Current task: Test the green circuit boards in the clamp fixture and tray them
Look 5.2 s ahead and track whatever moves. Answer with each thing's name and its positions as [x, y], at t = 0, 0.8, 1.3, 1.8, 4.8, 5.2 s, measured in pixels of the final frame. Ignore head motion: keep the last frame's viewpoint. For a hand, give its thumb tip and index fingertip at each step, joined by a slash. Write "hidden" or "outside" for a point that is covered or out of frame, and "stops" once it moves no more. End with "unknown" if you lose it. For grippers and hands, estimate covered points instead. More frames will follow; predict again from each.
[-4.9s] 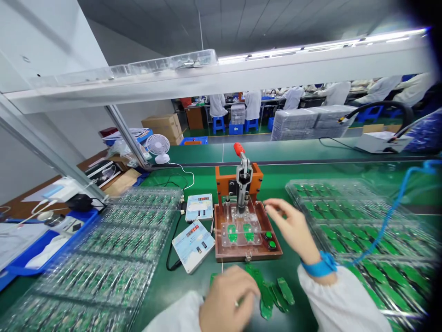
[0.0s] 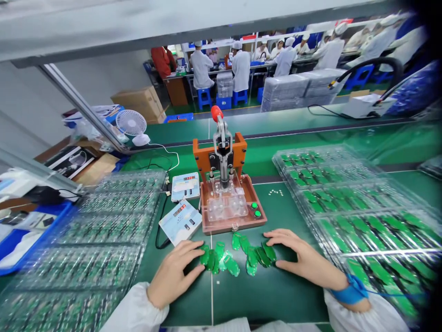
red-handled clamp lever: [216, 113] [216, 113] [216, 113] [216, 113] [225, 175] [226, 175]
green circuit board: [205, 255] [205, 225] [219, 209] [219, 210] [214, 211] [214, 211]
green circuit board: [269, 253] [253, 218] [236, 208] [235, 207] [229, 210] [229, 210]
left hand: [202, 264]/[206, 255] [205, 234]/[204, 228] [218, 215]/[219, 211] [219, 216]/[220, 211] [236, 302]/[237, 299] [191, 227]/[189, 194]
right hand: [275, 262]/[266, 247] [257, 227]/[252, 221] [237, 213]/[233, 208] [235, 216]/[232, 210] [233, 202]/[221, 194] [232, 203]/[222, 194]

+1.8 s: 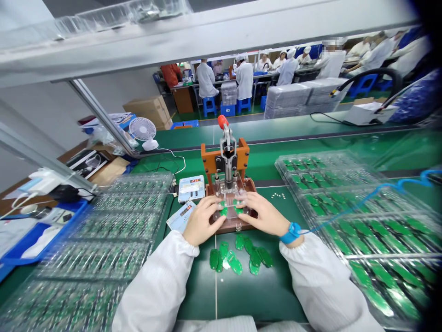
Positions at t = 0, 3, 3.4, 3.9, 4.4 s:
red-handled clamp lever: [222, 122] [230, 174] stops
left hand: [223, 215]/[224, 210] [239, 290]/[240, 291] [196, 226]/[195, 195] [200, 225]/[196, 194] [193, 224]/[191, 191]
right hand: [238, 215]/[236, 209] [237, 197]/[227, 188] stops

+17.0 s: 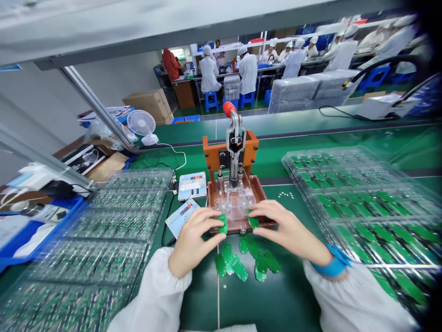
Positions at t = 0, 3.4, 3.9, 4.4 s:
red-handled clamp lever: [229, 109] [237, 171] stops
green circuit board: [222, 223] [224, 211] stops
green circuit board: [253, 219] [241, 210] stops
right hand: [254, 231]/[250, 219] [242, 199]/[238, 189] stops

